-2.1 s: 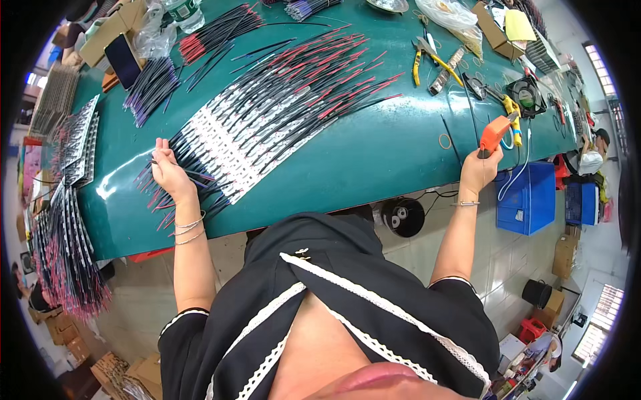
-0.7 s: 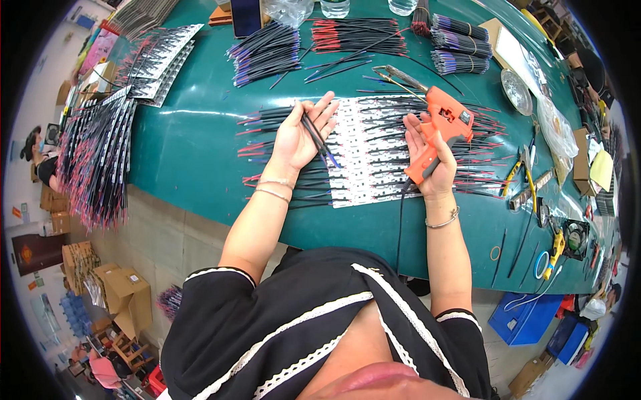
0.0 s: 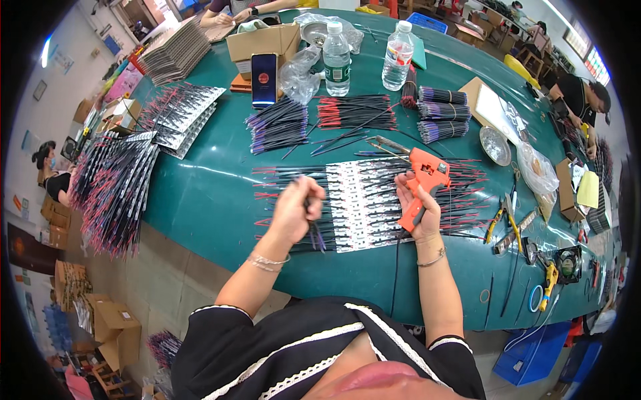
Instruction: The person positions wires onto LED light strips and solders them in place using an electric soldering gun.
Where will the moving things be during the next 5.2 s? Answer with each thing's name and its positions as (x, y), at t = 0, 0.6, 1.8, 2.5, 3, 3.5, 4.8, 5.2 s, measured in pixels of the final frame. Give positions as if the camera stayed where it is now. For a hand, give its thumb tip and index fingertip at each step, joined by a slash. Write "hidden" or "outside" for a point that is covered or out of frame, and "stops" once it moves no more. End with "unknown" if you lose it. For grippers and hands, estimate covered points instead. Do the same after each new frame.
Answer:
orange soldering gun: (428, 172) (472, 205) (416, 291) (407, 291) stops
small bunch of blue-tipped black wires: (312, 225) (233, 189) (341, 240) (348, 240) stops
left hand: (301, 175)/(313, 188) (238, 187)/(245, 187) (343, 243)/(340, 238) stops
right hand: (419, 187)/(411, 174) (451, 225)/(450, 200) (402, 311)/(399, 310) (389, 312)/(392, 300) (387, 311)/(389, 301) (394, 313)/(396, 301) stops

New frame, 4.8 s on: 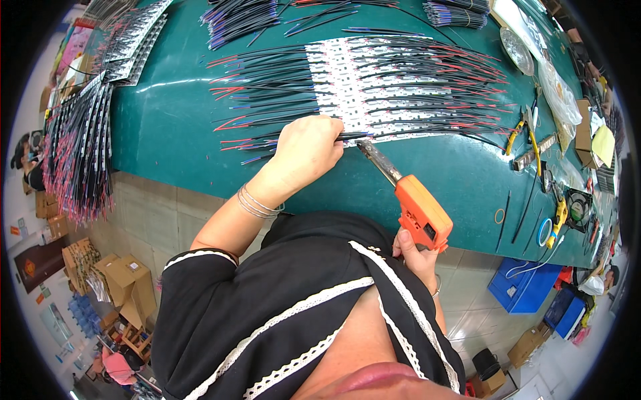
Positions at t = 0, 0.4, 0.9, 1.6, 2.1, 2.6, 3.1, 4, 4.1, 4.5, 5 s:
orange soldering gun: (422, 209) (418, 206) (419, 206) (420, 206) (424, 205) (417, 204) (430, 203) (428, 192) (428, 192) (426, 191) (419, 192)
small bunch of blue-tipped black wires: (346, 136) (343, 137) (346, 140) (346, 140) (332, 130) (334, 134) (333, 134) (332, 126) stops
left hand: (337, 142)/(333, 136) (338, 143)/(334, 136) (337, 144)/(335, 138) (337, 144)/(333, 139) (339, 140)/(329, 131) (338, 142)/(327, 139) (338, 142)/(327, 141) (331, 129)/(333, 121) (331, 129)/(332, 121) (334, 129)/(331, 122) (338, 130)/(333, 125)
right hand: (399, 232)/(402, 217) (398, 229)/(401, 214) (398, 228)/(399, 215) (401, 229)/(401, 218) (405, 229)/(403, 214) (398, 228)/(398, 212) (411, 225)/(407, 212) (407, 217)/(407, 200) (406, 217)/(407, 200) (405, 217)/(405, 199) (398, 217)/(399, 202)

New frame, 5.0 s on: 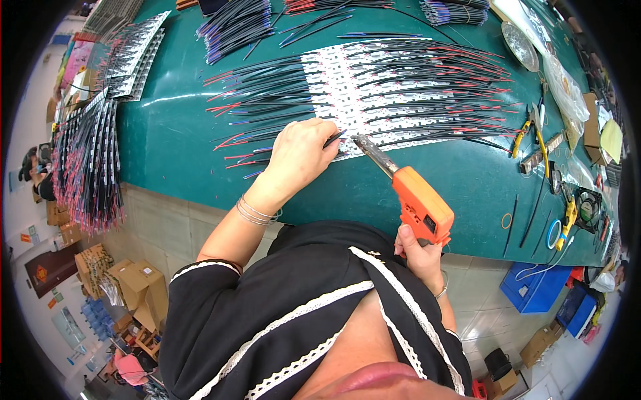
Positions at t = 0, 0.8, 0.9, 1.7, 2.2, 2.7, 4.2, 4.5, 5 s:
orange soldering gun: (421, 201) (407, 202) (405, 202) (420, 201) (417, 203) (439, 195) (406, 190) (413, 189) (419, 187)
small bunch of blue-tipped black wires: (333, 139) (337, 137) (338, 137) (338, 138) (345, 137) (335, 122) (338, 129) stops
left hand: (337, 141)/(332, 136) (338, 141)/(333, 135) (339, 141)/(335, 134) (339, 141)/(336, 135) (340, 143)/(335, 139) (332, 128)/(332, 120) (331, 130)/(330, 127) stops
right hand: (399, 227)/(401, 211) (387, 226)/(394, 212) (386, 227)/(395, 212) (398, 226)/(400, 211) (395, 229)/(396, 218) (418, 217)/(415, 204) (386, 213)/(391, 201) (390, 216)/(395, 205) (397, 212)/(396, 202)

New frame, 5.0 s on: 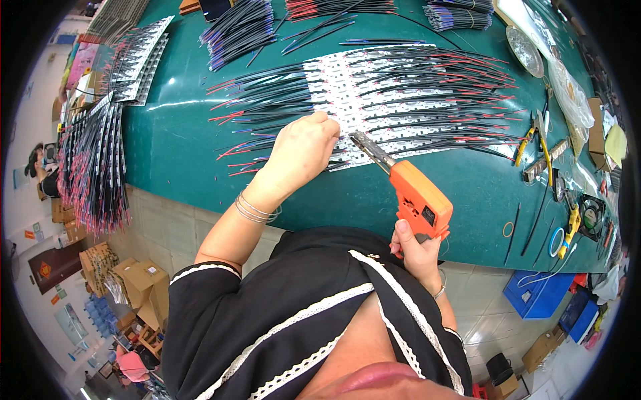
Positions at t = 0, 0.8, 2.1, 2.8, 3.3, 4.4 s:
orange soldering gun: (420, 196) (414, 199) (522, 201) (558, 235) (570, 238) (568, 188)
thicker bunch of blue-tipped black wires: hidden hidden hidden (240, 27) (184, 43) (285, 78)
left hand: (333, 138)/(331, 135) (334, 139)/(334, 138) (314, 156)/(318, 138) (252, 44)/(255, 35) (191, 38)/(193, 35) (287, 86)/(280, 79)
right hand: (397, 221)/(397, 211) (390, 225)/(393, 215) (500, 214)/(495, 190) (543, 237)/(543, 215) (557, 237)/(556, 215) (555, 199)/(549, 166)

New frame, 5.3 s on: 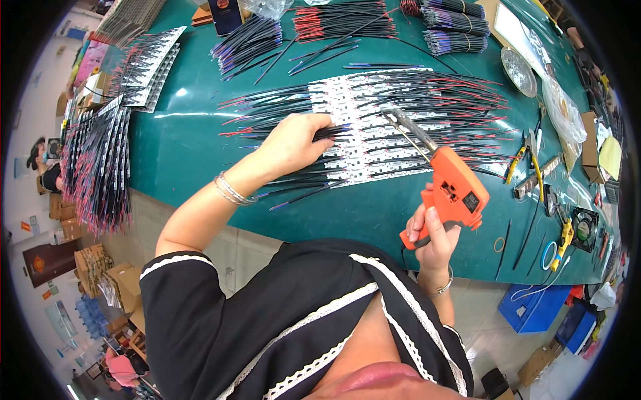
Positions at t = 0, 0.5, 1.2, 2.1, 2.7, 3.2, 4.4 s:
orange soldering gun: (456, 188) (421, 203) (411, 201) (402, 203) (410, 203) (399, 203) (411, 204)
thicker bunch of blue-tipped black wires: (329, 131) (331, 136) (339, 134) stops
right hand: (433, 206)/(431, 184) (399, 226)/(399, 216) (389, 224)/(389, 213) (381, 226)/(386, 214) (387, 226)/(388, 220) (379, 225)/(385, 211) (390, 224)/(391, 226)

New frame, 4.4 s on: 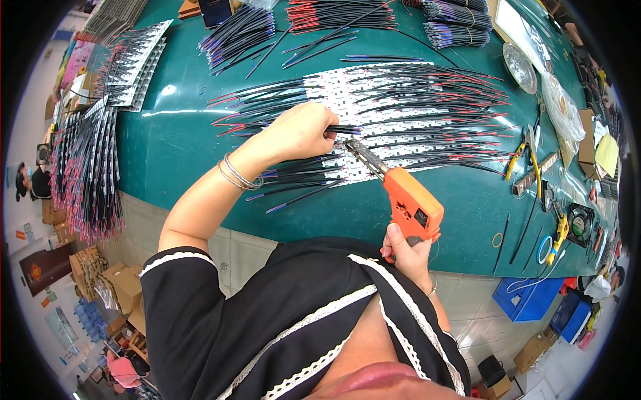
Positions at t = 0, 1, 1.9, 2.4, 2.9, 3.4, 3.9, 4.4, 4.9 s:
orange soldering gun: (412, 202) (427, 199) (429, 182) (412, 184) (405, 187) (396, 190) (413, 192) (408, 191) (414, 193)
thicker bunch of blue-tipped black wires: (340, 129) (340, 129) (319, 106) (323, 122) (327, 120) (333, 120) (334, 120) (335, 122) (341, 124)
left hand: (326, 140)/(325, 134) (328, 141)/(326, 135) (321, 113)/(316, 105) (323, 130)/(317, 122) (324, 131)/(318, 121) (326, 130)/(321, 121) stops
right hand: (390, 223)/(391, 224) (402, 221)/(403, 203) (406, 206)/(404, 195) (392, 207)/(392, 203) (383, 211)/(384, 204) (375, 213)/(382, 202) (388, 214)/(390, 203) (383, 215)/(388, 200) (388, 217)/(391, 206)

